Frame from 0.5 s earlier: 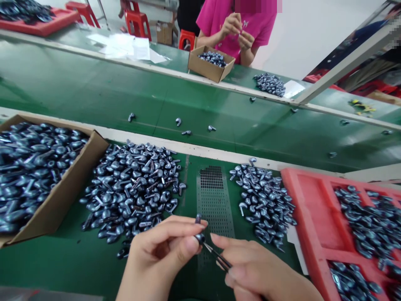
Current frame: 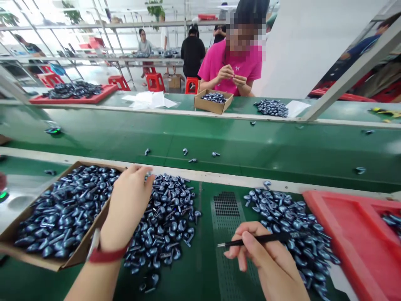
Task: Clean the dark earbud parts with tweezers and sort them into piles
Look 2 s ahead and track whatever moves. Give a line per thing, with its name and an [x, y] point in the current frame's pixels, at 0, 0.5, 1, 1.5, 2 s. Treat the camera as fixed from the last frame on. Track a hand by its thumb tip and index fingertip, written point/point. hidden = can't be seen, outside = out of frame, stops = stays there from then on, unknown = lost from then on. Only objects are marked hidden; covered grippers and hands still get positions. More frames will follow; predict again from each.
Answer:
black tweezers: [260, 239] [261, 208] [244, 194] stops
dark blue earbud shell: [147, 152] [180, 188] [233, 244] [231, 246] [232, 251]
right hand: [244, 229]/[237, 238] [253, 197]/[247, 203] [236, 187]/[232, 191] stops

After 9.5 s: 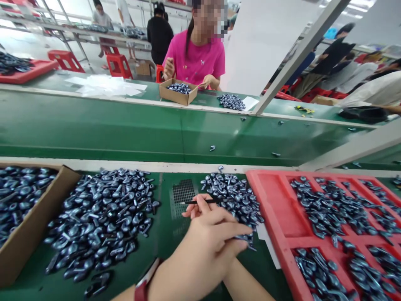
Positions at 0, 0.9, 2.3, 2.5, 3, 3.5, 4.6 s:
black tweezers: [202, 201] [194, 182] [194, 183] [209, 195] [216, 239] [218, 240] hidden
dark blue earbud shell: hidden [173, 251] [171, 246] [166, 237] [165, 243] stops
left hand: [243, 237]/[255, 233] [177, 251]/[181, 251] [176, 245]/[179, 245] [162, 233]/[172, 233] [162, 239]/[166, 236] [164, 239]/[169, 234] [163, 240]/[168, 238]
right hand: [200, 195]/[193, 198] [189, 175]/[186, 177] [191, 177]/[189, 179] [198, 189]/[193, 191] [202, 232]/[192, 233] [198, 232]/[189, 237] unknown

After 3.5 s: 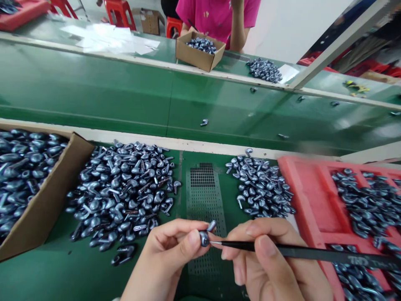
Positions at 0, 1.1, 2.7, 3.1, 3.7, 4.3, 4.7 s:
black tweezers: [301, 253] hidden hidden hidden [254, 215] [222, 184] [224, 182]
dark blue earbud shell: [206, 236] [206, 238] [202, 237] [202, 235] [132, 188] hidden hidden
left hand: [204, 232]/[207, 225] [203, 233]/[205, 228] [211, 235]/[199, 236] [212, 232]/[200, 234] [142, 207]/[142, 204] [173, 112]/[165, 106] unknown

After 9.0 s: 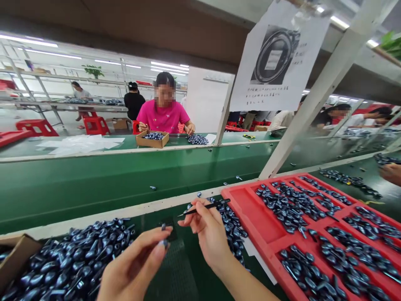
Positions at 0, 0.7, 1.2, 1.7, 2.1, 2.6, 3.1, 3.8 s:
black tweezers: [204, 208] [195, 222] [197, 225] [197, 226] [199, 259] [201, 239] [206, 259] [205, 264]
dark blue earbud shell: hidden [167, 243] [167, 245] [167, 245] [166, 244] [161, 241] [159, 244] [157, 249]
right hand: [197, 202]/[194, 206] [185, 218]/[182, 223] [184, 220]/[181, 227] [184, 222]/[180, 229] [174, 250]/[168, 253] [182, 237]/[174, 238] [179, 252]/[172, 246] [178, 259]/[171, 249]

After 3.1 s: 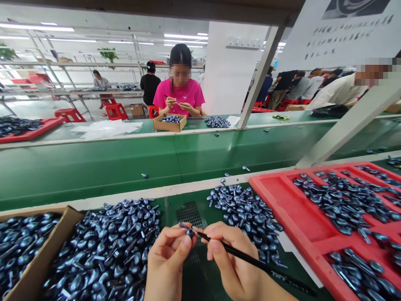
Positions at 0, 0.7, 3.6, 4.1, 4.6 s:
black tweezers: [251, 260] [249, 266] hidden hidden [236, 256]
dark blue earbud shell: [188, 232] [186, 237] [191, 251] [191, 251] [151, 223]
left hand: [194, 236]/[185, 235] [196, 240]/[180, 248] [200, 257]/[178, 268] [202, 257]/[179, 270] [146, 232]/[154, 223]

